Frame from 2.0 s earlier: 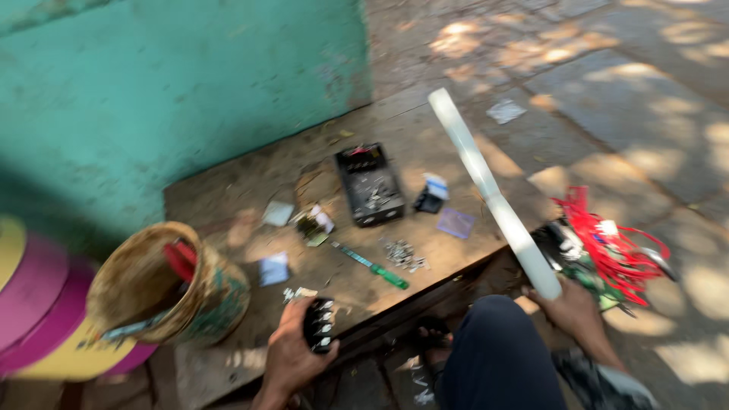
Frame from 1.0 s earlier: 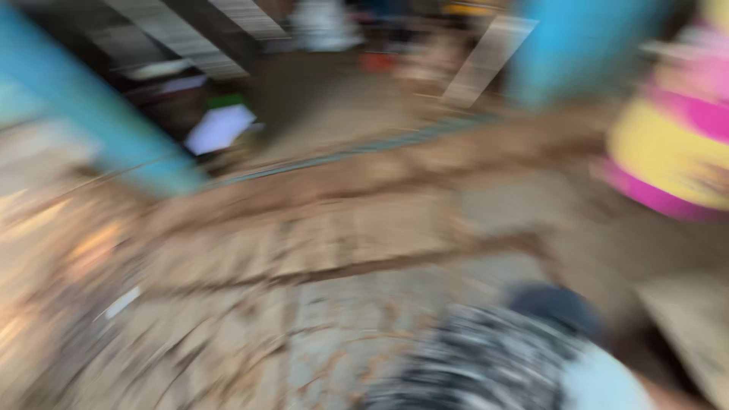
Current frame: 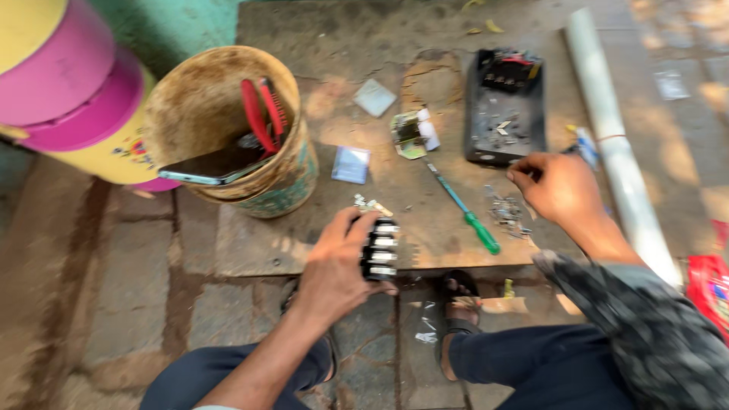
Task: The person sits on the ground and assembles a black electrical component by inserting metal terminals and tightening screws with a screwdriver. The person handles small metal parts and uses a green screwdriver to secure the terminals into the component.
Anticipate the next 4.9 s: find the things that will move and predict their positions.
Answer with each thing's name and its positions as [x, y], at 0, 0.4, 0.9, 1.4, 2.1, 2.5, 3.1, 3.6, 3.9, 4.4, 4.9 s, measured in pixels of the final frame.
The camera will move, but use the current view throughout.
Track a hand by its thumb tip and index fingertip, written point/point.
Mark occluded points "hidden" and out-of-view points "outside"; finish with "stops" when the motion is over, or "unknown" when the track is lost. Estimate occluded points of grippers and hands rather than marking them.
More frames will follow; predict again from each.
black electrical terminal block: [380, 251] [392, 249] [384, 246] [392, 252] [389, 312] [371, 305] [360, 254] [379, 254] [382, 255] [380, 259] [376, 251]
left hand: [394, 291]/[375, 213] [395, 274]/[384, 202] [389, 278]/[383, 209] [388, 281]/[395, 217] [365, 336]/[389, 277] [354, 334]/[367, 271] [370, 280]/[357, 223] [387, 283]/[368, 222] [386, 277]/[370, 224] [380, 286]/[374, 227] [374, 265]/[374, 245]
right hand: [508, 176]/[514, 171] [409, 295]/[410, 213] [496, 180]/[499, 166] [514, 201]/[515, 194] [387, 224]/[384, 213] [381, 224]/[382, 216] [408, 228]/[400, 232] [410, 234]/[403, 236] [405, 237]/[401, 237] [402, 244]/[400, 238] [410, 240]/[402, 236]

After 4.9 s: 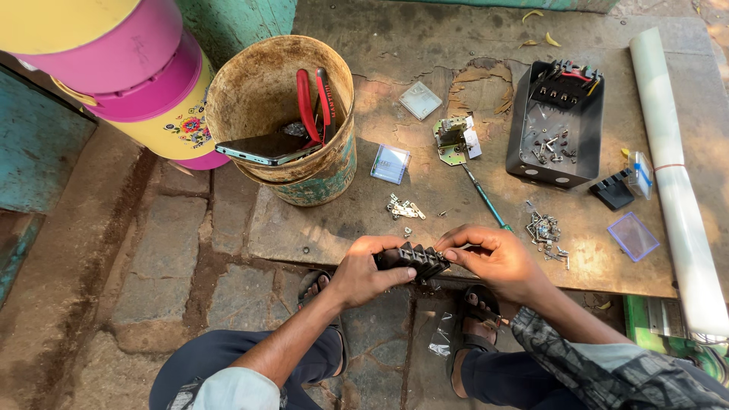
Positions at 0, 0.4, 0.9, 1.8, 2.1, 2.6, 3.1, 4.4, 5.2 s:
small metal terminal: [442, 255] [443, 260] [442, 255] [434, 284] [430, 283] [430, 284] [428, 285] hidden [427, 280]
left hand: [412, 276]/[412, 255] [411, 271]/[411, 250] [422, 257]/[412, 223] [417, 275]/[417, 220] [416, 274]/[417, 223] [417, 276]/[416, 222] [419, 276]/[418, 223] [421, 256]/[420, 221] [432, 253]/[420, 224]
right hand: [450, 255]/[442, 250] [453, 260]/[444, 258] [450, 260]/[450, 254] [447, 292]/[441, 278] [440, 290]/[438, 276] [438, 290]/[437, 275] [437, 292]/[436, 279] [436, 283]/[445, 276] [438, 288]/[443, 270]

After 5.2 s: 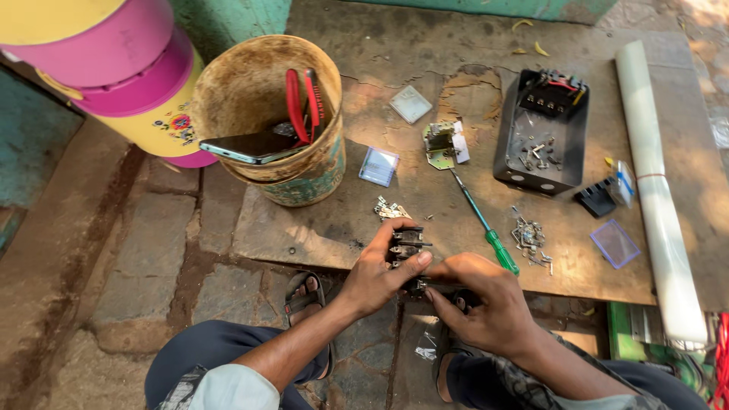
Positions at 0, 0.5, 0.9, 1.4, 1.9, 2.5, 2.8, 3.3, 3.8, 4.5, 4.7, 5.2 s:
black electrical terminal block: [409, 260] [409, 262] [410, 262] [410, 261] [409, 262] [351, 237] [344, 243] [347, 247] [358, 246] [363, 247] stops
small metal terminal: hidden hidden hidden hidden hidden [397, 230] [400, 231] [403, 230] [422, 229] [433, 230] stops
left hand: [427, 258]/[415, 228] [427, 261]/[414, 228] [428, 261]/[414, 228] [428, 263]/[415, 229] [429, 263]/[417, 230] [339, 213]/[357, 203] [329, 219]/[351, 211] [334, 223]/[355, 215] [348, 222]/[366, 216] [354, 223]/[372, 217] stops
right hand: [432, 292]/[437, 275] [431, 294]/[434, 280] [429, 297]/[433, 282] [429, 296]/[432, 285] [428, 297]/[432, 286] [415, 227]/[413, 214] [405, 240]/[401, 229] [409, 235]/[405, 227] [427, 233]/[423, 225] [444, 231]/[439, 223] [442, 233]/[437, 222] [437, 234]/[433, 224]

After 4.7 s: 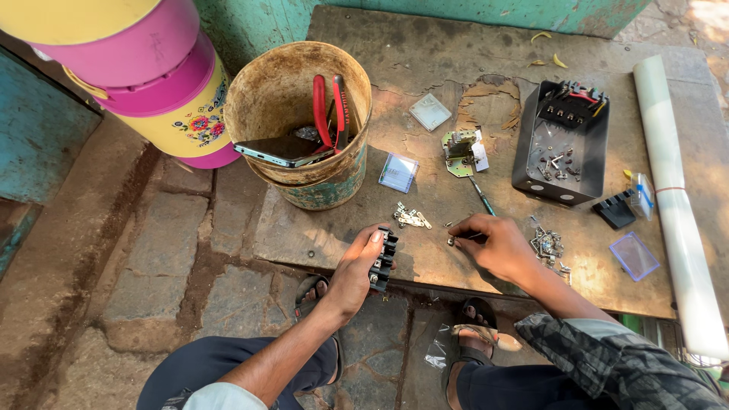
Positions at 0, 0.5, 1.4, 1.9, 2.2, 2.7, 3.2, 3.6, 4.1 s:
black electrical terminal block: [384, 260] [384, 260] [399, 264] [405, 269] [404, 270] [404, 270] [413, 269] [442, 256] [423, 268]
small metal terminal: [451, 241] [451, 242] [418, 265] [413, 275] [411, 277] [413, 278] hidden hidden hidden
left hand: [377, 235]/[391, 227] [376, 235]/[391, 227] [394, 241]/[402, 231] [400, 267]/[403, 234] [402, 272]/[400, 232] [405, 274]/[401, 232] [409, 277]/[406, 233] [439, 264]/[431, 224] [419, 272]/[418, 230]
right hand: [460, 244]/[454, 233] [455, 246]/[451, 236] [423, 275]/[421, 256] [424, 286]/[418, 269] [424, 289]/[418, 274] [425, 289]/[420, 275] [431, 287]/[434, 276] [457, 287]/[454, 266] [441, 291]/[438, 275]

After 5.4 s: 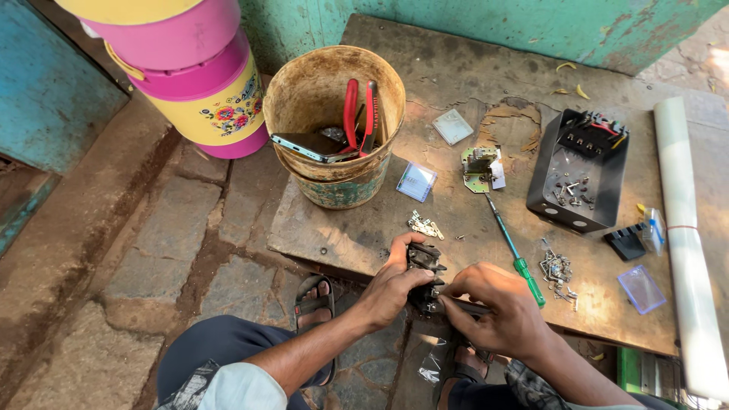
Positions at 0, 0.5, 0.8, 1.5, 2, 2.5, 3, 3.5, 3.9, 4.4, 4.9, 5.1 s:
black electrical terminal block: [424, 278] [424, 278] [424, 278] [423, 279] [419, 278] [380, 254] [385, 258] [402, 256] stops
small metal terminal: hidden hidden hidden hidden hidden hidden [426, 227] [419, 251] [420, 252] [416, 252] [419, 258] [419, 257]
left hand: [426, 274]/[421, 239] [430, 272]/[420, 239] [429, 275]/[420, 239] [429, 273]/[419, 240] [425, 270]/[415, 237] [377, 241]/[373, 230] [384, 245]/[383, 229] [405, 251]/[397, 222] [408, 252]/[396, 223] stops
right hand: [447, 303]/[449, 292] [445, 302]/[448, 291] [444, 300]/[448, 289] [443, 301]/[447, 293] [449, 290]/[457, 286] [428, 233]/[429, 224] [427, 233]/[428, 226] [429, 250]/[424, 251] [430, 253]/[422, 253] [422, 260]/[424, 250] [424, 267]/[427, 257] [425, 265]/[427, 256]

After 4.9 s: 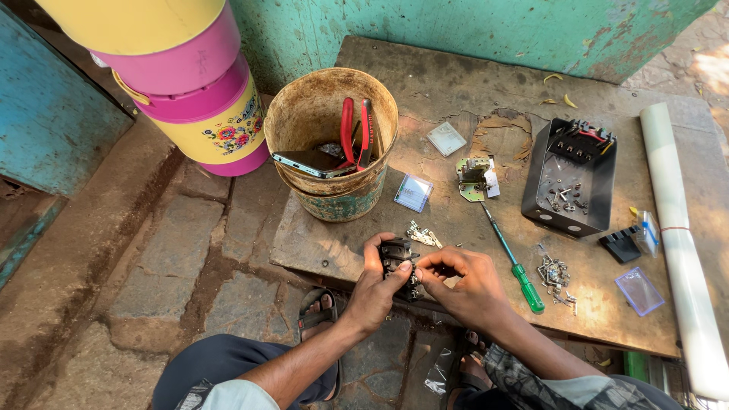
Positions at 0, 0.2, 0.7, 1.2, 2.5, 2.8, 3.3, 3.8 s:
left hand: [405, 266]/[391, 236] [405, 266]/[391, 237] [406, 268]/[397, 239] [408, 270]/[398, 241] [409, 269]/[406, 242] stops
right hand: [420, 276]/[422, 266] [420, 275]/[422, 265] [422, 284]/[422, 270] [423, 281]/[423, 273] [426, 287]/[426, 265] [428, 286]/[429, 266] [432, 285]/[430, 269] [433, 289]/[431, 269]

